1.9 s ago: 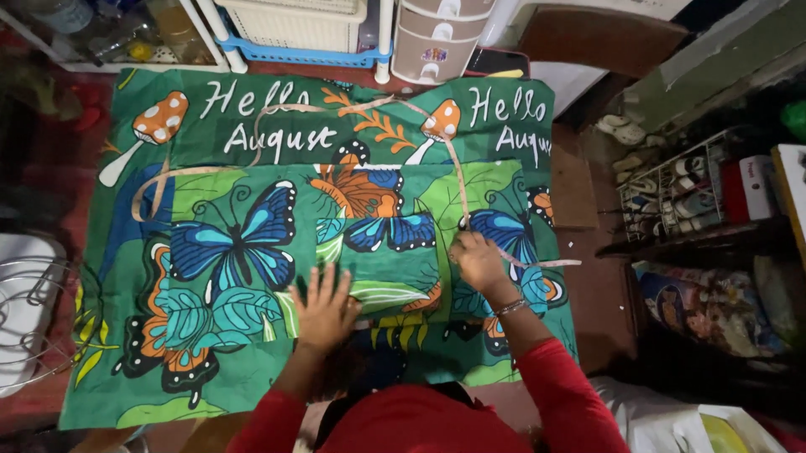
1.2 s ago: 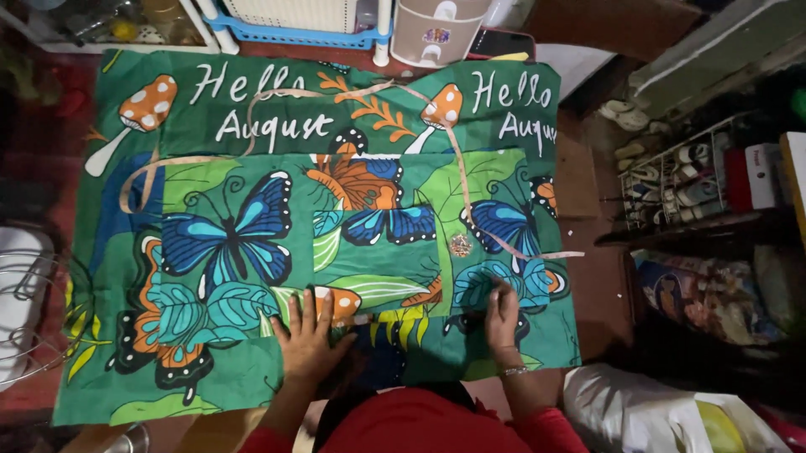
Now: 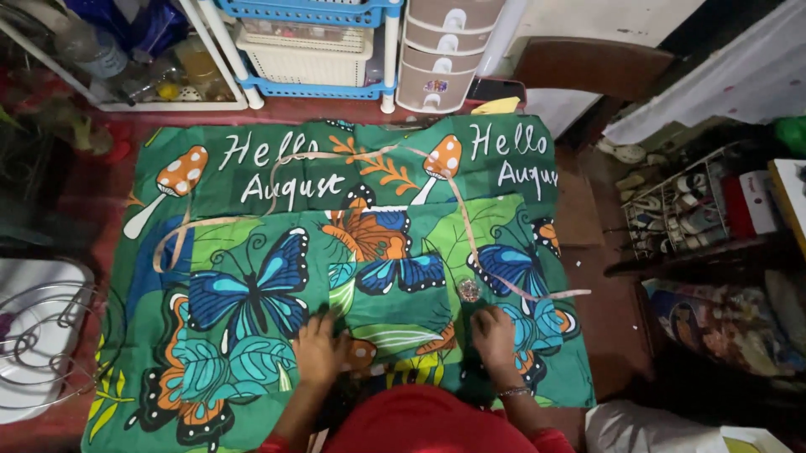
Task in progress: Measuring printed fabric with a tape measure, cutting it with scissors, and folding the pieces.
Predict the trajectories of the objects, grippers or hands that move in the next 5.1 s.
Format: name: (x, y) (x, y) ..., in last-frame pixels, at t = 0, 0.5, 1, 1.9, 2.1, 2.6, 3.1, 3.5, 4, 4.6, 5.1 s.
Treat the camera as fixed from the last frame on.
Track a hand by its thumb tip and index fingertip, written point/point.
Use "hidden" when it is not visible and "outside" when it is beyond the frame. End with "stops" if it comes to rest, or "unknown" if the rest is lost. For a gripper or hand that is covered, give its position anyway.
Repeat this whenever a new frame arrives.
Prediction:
left hand: (347, 331)/(333, 307) (337, 309)/(328, 295) (338, 307)/(326, 298) (336, 303)/(324, 291) stops
right hand: (474, 315)/(474, 313) (447, 287)/(456, 276) (454, 282)/(460, 282) (466, 272)/(477, 273) (467, 263)/(475, 271) (479, 278)/(479, 282) (457, 277)/(479, 280) (469, 279)/(472, 277) (471, 279)/(474, 279) (485, 287)/(485, 286) (446, 291)/(445, 286)

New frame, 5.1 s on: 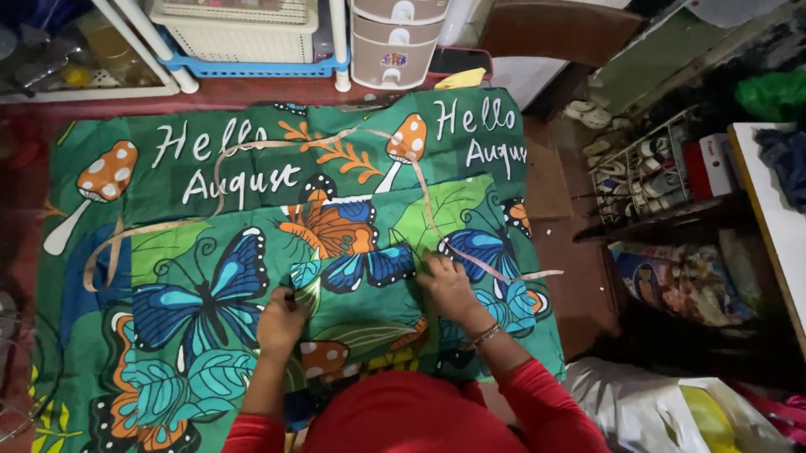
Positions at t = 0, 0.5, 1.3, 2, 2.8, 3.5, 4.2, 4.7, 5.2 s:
small round pin container: hidden hidden (445, 250) (450, 183) stops
left hand: (308, 303)/(292, 294) (306, 303)/(291, 295) (311, 298)/(290, 291) (307, 302)/(290, 292) (363, 315)/(345, 276) (387, 339)/(376, 296) (394, 349)/(375, 297) stops
right hand: (419, 288)/(417, 282) (443, 282)/(445, 277) (443, 254)/(440, 248) (438, 205)/(445, 174) (370, 303)/(379, 260) (441, 315)/(442, 310) (448, 309)/(446, 302) (448, 306)/(444, 301) (452, 302)/(445, 300)

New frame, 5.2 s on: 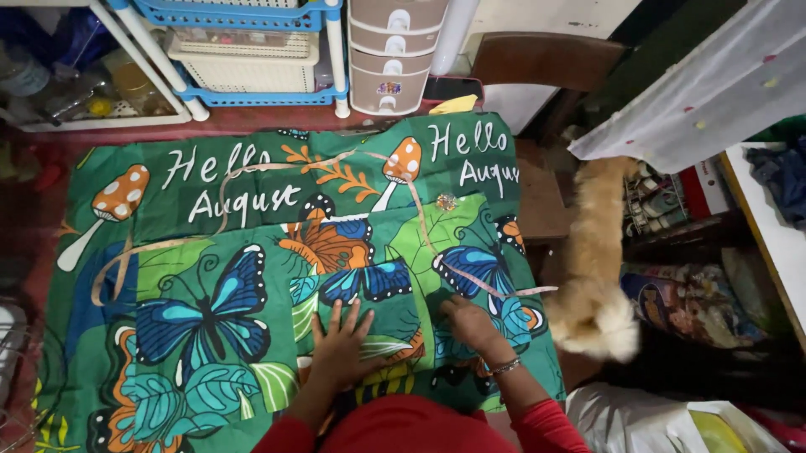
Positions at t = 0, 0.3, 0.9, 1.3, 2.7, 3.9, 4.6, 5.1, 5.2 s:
long butterfly-print fabric panel: (334, 313) (334, 313) (340, 293) (346, 294) (341, 283) (345, 278) (345, 293) (340, 301) (340, 301)
left hand: (391, 363)/(371, 311) (393, 360)/(371, 309) (465, 251)/(468, 243) (486, 262)/(489, 258) (500, 253)/(498, 257) (506, 244)/(509, 254) (506, 239)/(516, 243) (321, 317)/(304, 285) (313, 328)/(289, 298)
right hand: (448, 316)/(441, 314) (448, 319)/(445, 318) (492, 256)/(493, 246) (487, 256)/(492, 239) (510, 263)/(510, 266) (501, 262)/(504, 266) (499, 266)/(513, 253) (412, 281)/(410, 249) (444, 250)/(447, 242)

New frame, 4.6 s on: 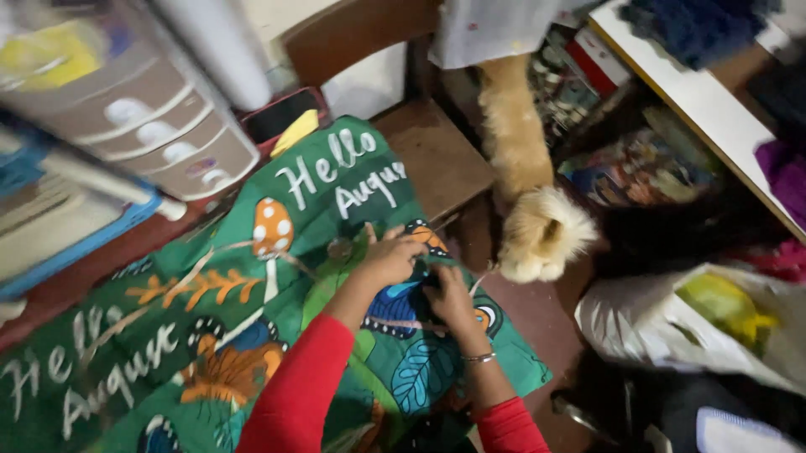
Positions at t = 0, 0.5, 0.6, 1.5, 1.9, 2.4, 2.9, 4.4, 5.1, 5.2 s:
long butterfly-print fabric panel: (271, 422) (271, 430) (271, 430) (280, 419) (250, 440) (254, 437) (267, 422) (277, 406) (284, 398) (288, 394)
left hand: (413, 262)/(427, 256) outside/(222, 439) outside outside outside outside outside outside outside outside
right hand: (423, 288)/(430, 267) (331, 374)/(307, 346) (342, 329)/(345, 313) outside outside outside outside outside outside outside

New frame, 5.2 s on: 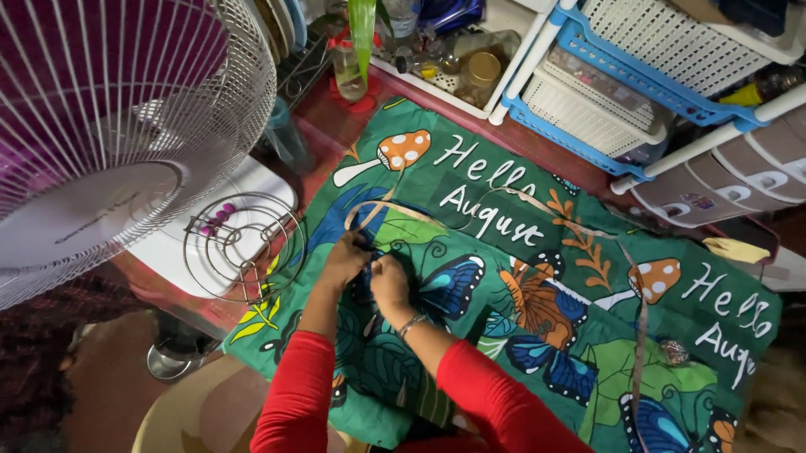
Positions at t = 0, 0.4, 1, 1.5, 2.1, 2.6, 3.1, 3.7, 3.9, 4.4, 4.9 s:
small butterfly-print fabric piece: (531, 384) (531, 384) (531, 384) (531, 384) (531, 384) (531, 384) (531, 384) (542, 381) (547, 353) (540, 326) (555, 329)
small round pin container: (673, 354) (673, 354) (673, 354) (673, 354) (673, 354) (673, 343) (665, 305) (682, 310) stops
left hand: (372, 255)/(367, 241) (360, 245)/(359, 236) (336, 342)/(331, 307) (347, 348)/(333, 312) (385, 369)/(375, 336) (382, 344)/(366, 309) (415, 283)/(401, 264) (494, 336)/(485, 316) (490, 306)/(486, 287) (487, 278)/(490, 263) (505, 310)/(502, 292)
right hand: (374, 261)/(377, 268) (401, 324)/(400, 307) (506, 418)/(518, 380) (504, 419)/(516, 382) outside/(637, 437) (665, 339)/(676, 325) (646, 312)/(679, 287) (571, 382)/(581, 376) (580, 357)/(592, 358) (575, 324)/(587, 313) (574, 361)/(586, 342)

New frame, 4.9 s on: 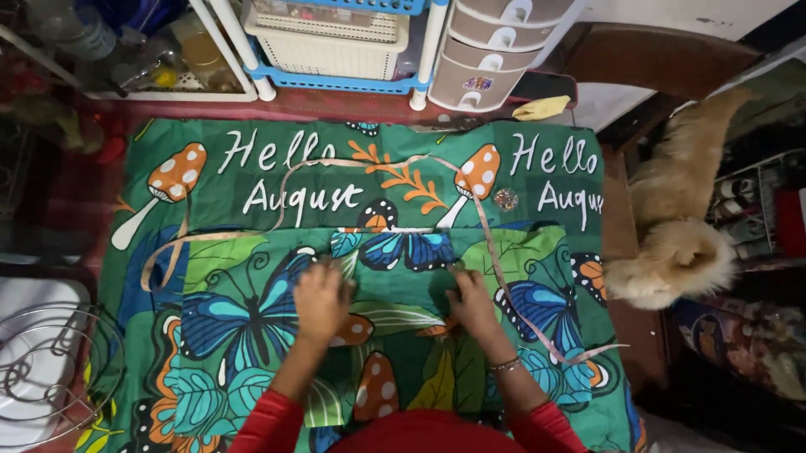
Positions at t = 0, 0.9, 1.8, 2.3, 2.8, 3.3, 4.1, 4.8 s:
small butterfly-print fabric piece: (393, 282) (392, 285) (396, 239) (389, 194) (397, 196) stops
pale pink tape measure: (407, 161) (407, 161) (407, 161) (407, 161) (407, 161) (407, 161) (339, 156) (391, 156)
left hand: (353, 284)/(340, 269) (345, 331)/(325, 304) (333, 264)/(335, 250) (335, 225)/(342, 216) (317, 237)/(316, 217) (317, 260)/(318, 254) (257, 305)/(257, 291) (252, 324)/(244, 320)
right hand: (446, 293)/(449, 270) (440, 335)/(444, 310) (462, 267)/(462, 243) (440, 223)/(439, 206) (459, 228)/(459, 205) (444, 230)/(453, 197) (496, 275)/(501, 256) (581, 108)/(574, 71)

